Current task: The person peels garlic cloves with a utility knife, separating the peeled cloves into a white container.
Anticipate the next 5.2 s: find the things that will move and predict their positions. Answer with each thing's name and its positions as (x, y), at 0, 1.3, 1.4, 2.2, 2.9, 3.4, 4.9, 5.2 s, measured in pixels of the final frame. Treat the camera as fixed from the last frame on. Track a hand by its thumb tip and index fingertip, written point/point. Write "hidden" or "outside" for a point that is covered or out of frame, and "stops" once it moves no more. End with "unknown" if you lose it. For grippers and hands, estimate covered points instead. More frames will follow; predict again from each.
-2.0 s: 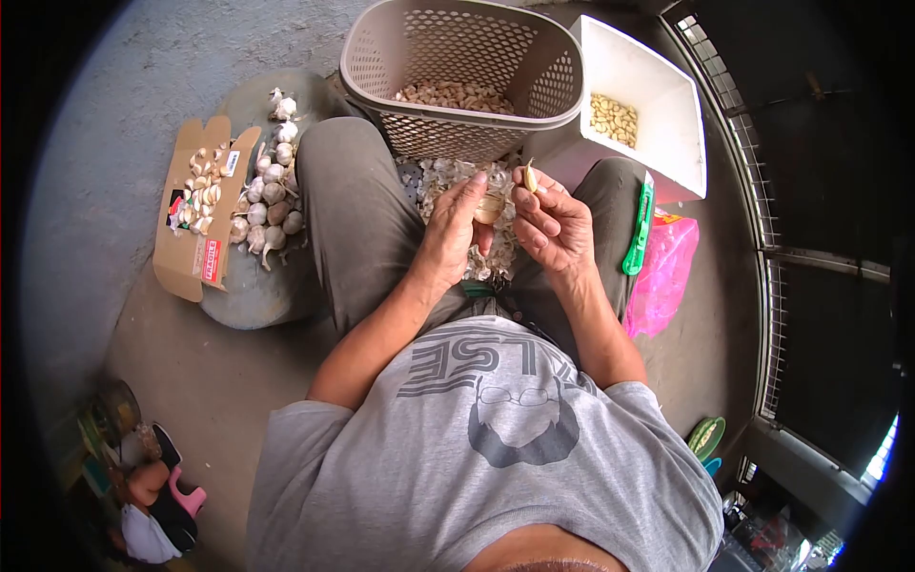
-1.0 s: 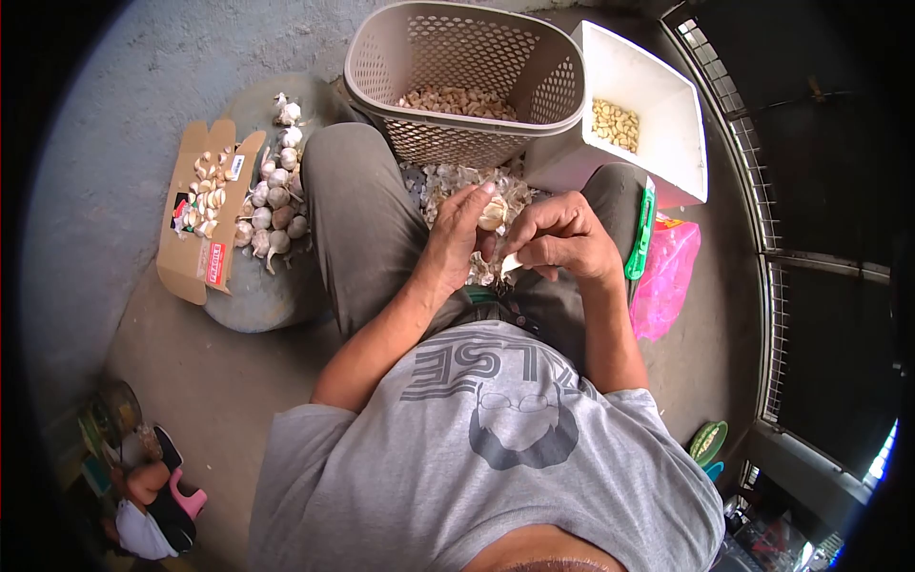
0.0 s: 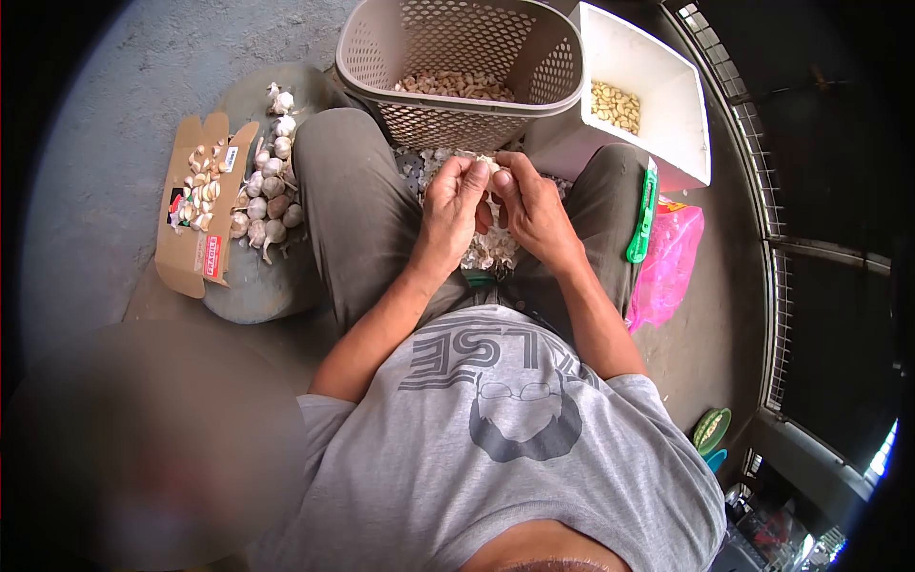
partial garlic bulb: (488, 169) (494, 176) (498, 176) (479, 186) (487, 194) (469, 192) stops
garlic clove: hidden hidden hidden hidden (522, 162) (504, 182) (505, 176) (497, 173)
left hand: (478, 160)/(491, 179) (481, 159)/(488, 162) (488, 158)/(494, 161) (505, 178)/(498, 182) (512, 193)/(503, 186) (499, 181)/(488, 187) (502, 184)/(495, 178) (498, 184)/(491, 178)
right hand: (494, 175)/(498, 169) (504, 149)/(496, 176) (507, 150)/(500, 176) (511, 162)/(503, 167) (541, 151)/(531, 153) (516, 166)/(504, 170) (515, 155)/(507, 165) (503, 164)/(494, 164)

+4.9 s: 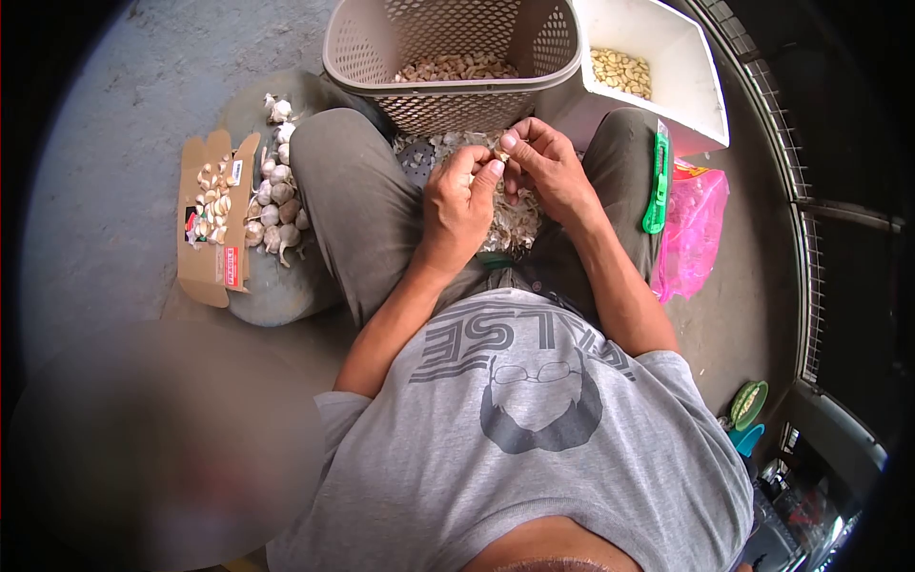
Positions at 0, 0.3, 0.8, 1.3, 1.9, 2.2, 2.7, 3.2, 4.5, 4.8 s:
partial garlic bulb: (467, 180) (469, 181) (471, 181) (472, 182) (464, 161) (462, 161) (474, 178) (476, 158) (466, 156) (458, 158)
left hand: (499, 164)/(492, 158) (496, 163)/(488, 158) (483, 158)/(487, 160) (467, 149)/(481, 156) (479, 164)/(469, 135) (476, 162)/(466, 130) (495, 182)/(471, 127) (469, 147)/(479, 138) (451, 144)/(464, 154) (440, 141)/(456, 148)
right hand: (508, 131)/(503, 143) (498, 142)/(491, 143) (494, 153)/(490, 150) (506, 169)/(505, 181) (488, 173)/(487, 158) (532, 192)/(531, 188) (481, 167)/(480, 162) (499, 137)/(502, 129) (468, 160)/(486, 159) (463, 153)/(476, 153)

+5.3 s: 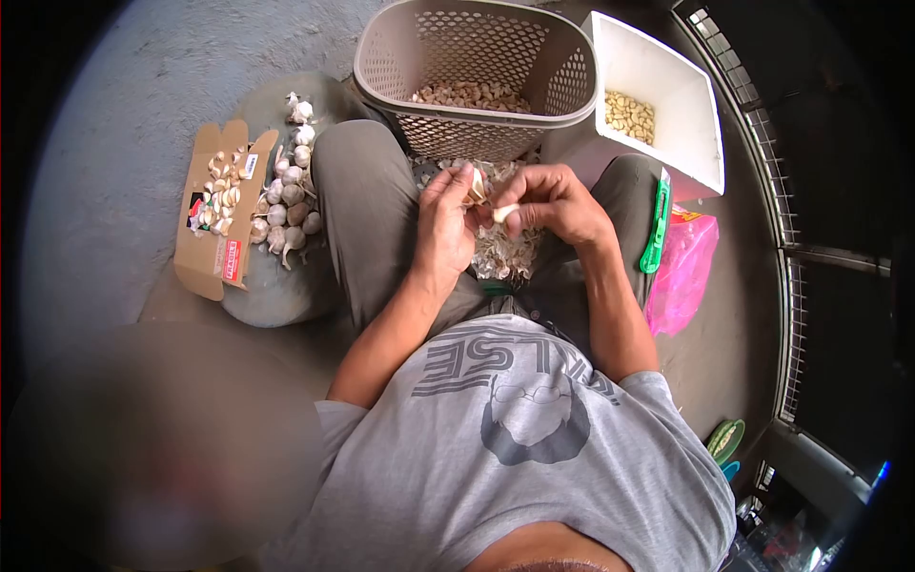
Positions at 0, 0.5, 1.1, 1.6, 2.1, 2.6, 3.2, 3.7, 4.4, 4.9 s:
partial garlic bulb: (475, 186) (483, 190) hidden hidden hidden hidden (479, 183) (484, 194) (494, 183) (493, 180)
garlic clove: (505, 213) (497, 186) (545, 156) (519, 177) (504, 173) (512, 164) (522, 152) hidden hidden hidden
left hand: (462, 163)/(477, 172) (487, 184)/(497, 178) (484, 175)/(491, 181) (493, 180)/(497, 196) (492, 175)/(497, 190) (482, 173)/(489, 185) (498, 182)/(502, 166) (471, 171)/(491, 160) (485, 178)/(495, 169) (487, 183)/(486, 186)
right hand: (508, 223)/(504, 209) (489, 189)/(489, 173) (534, 160)/(545, 123) (514, 180)/(510, 144) (501, 176)/(502, 172) (488, 185)/(509, 189) (526, 156)/(506, 161) (496, 192)/(499, 169) (501, 186)/(501, 170) (499, 178)/(500, 182)

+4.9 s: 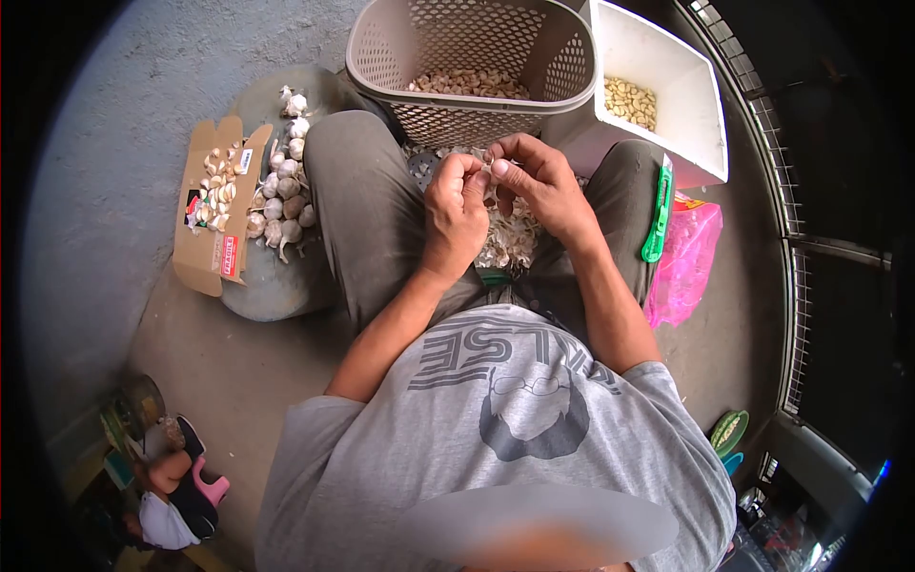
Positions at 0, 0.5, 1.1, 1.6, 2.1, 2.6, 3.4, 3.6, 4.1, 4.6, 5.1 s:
partial garlic bulb: (488, 167) (516, 157) (496, 165) hidden hidden hidden hidden hidden hidden hidden hidden
left hand: (482, 170)/(480, 173) (504, 185)/(503, 184) (483, 163)/(489, 166) (498, 175)/(495, 166) (436, 146)/(493, 135) (539, 114)/(546, 80) (533, 157)/(527, 149) (521, 156)/(516, 148) (538, 180)/(536, 169) (546, 186)/(543, 174) (544, 186)/(540, 171)
right hand: (493, 165)/(494, 170) (531, 134)/(523, 143) (502, 154)/(497, 153) (543, 153)/(553, 136) (450, 243)/(446, 149) (557, 98)/(544, 44) (672, 262)/(669, 254) (669, 216)/(670, 203) (677, 234)/(678, 226) (664, 210)/(666, 202) (674, 246)/(676, 238)

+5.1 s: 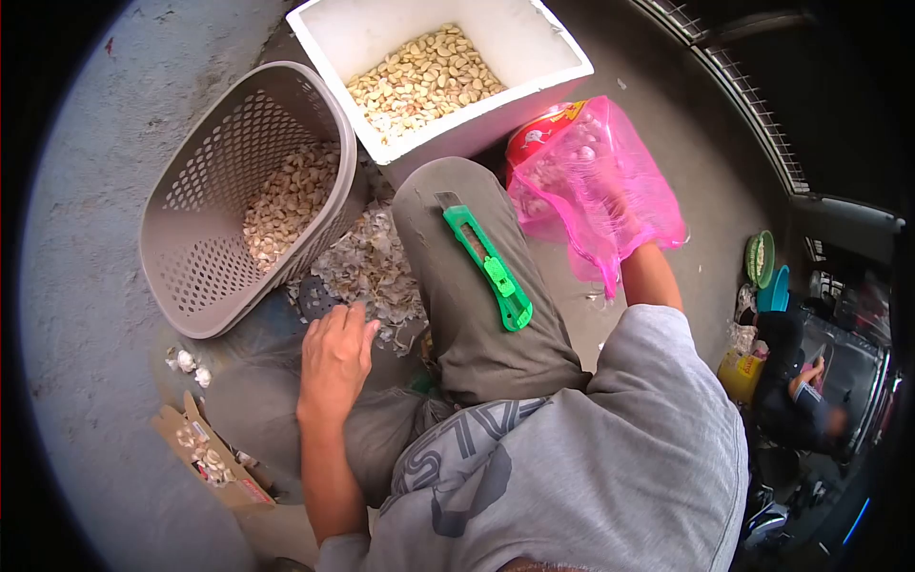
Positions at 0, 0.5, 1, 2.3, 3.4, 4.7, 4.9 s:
pink mesh garlic bag: (589, 184) (596, 183) (582, 184) (591, 196) (623, 194) (689, 207) (677, 232)
left hand: (374, 325)/(361, 309) (368, 335)/(352, 317) (372, 333)/(355, 313) (376, 318)/(360, 297) (622, 181)/(615, 171) (712, 137)/(706, 144) (674, 181)/(667, 179)
right hand: (583, 177)/(580, 163) (594, 186)/(593, 169) (557, 164)/(555, 146) (591, 218)/(588, 196) (647, 138)/(644, 131) (713, 175)/(708, 178) (703, 226)/(714, 214)

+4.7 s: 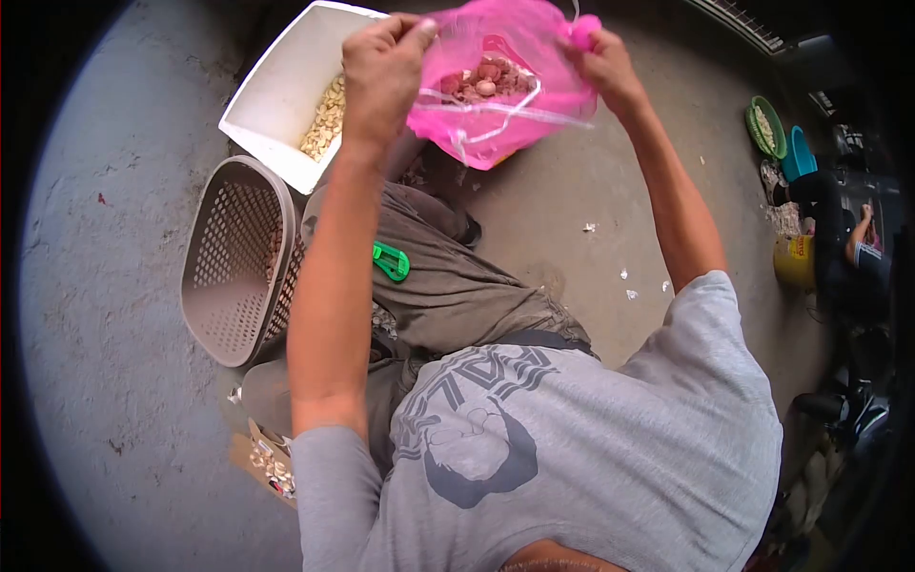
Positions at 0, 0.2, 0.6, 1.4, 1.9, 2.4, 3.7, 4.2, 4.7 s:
pink mesh garlic bag: (496, 83) (502, 111) (474, 109) (507, 121) (477, 159) stops
whole garlic bulb: hidden hidden hidden hidden (503, 172) (250, 344) (291, 315) (292, 333) (282, 334)
left hand: (434, 23)/(444, 30) (448, 76)/(452, 78) (433, 63)/(432, 62) (347, 137)/(349, 138) (292, 303)/(298, 296) (230, 352)/(249, 335) (280, 317)/(281, 304) (267, 334)/(280, 321) (268, 336)/(278, 330)
right hand: (555, 43)/(557, 48) (568, 92)/(577, 74) (504, 131)/(499, 133) (472, 106)/(459, 94) (503, 206)/(495, 161) (252, 364)/(238, 328) (267, 293)/(284, 305) (276, 320)/(283, 316) (286, 335)/(282, 325)

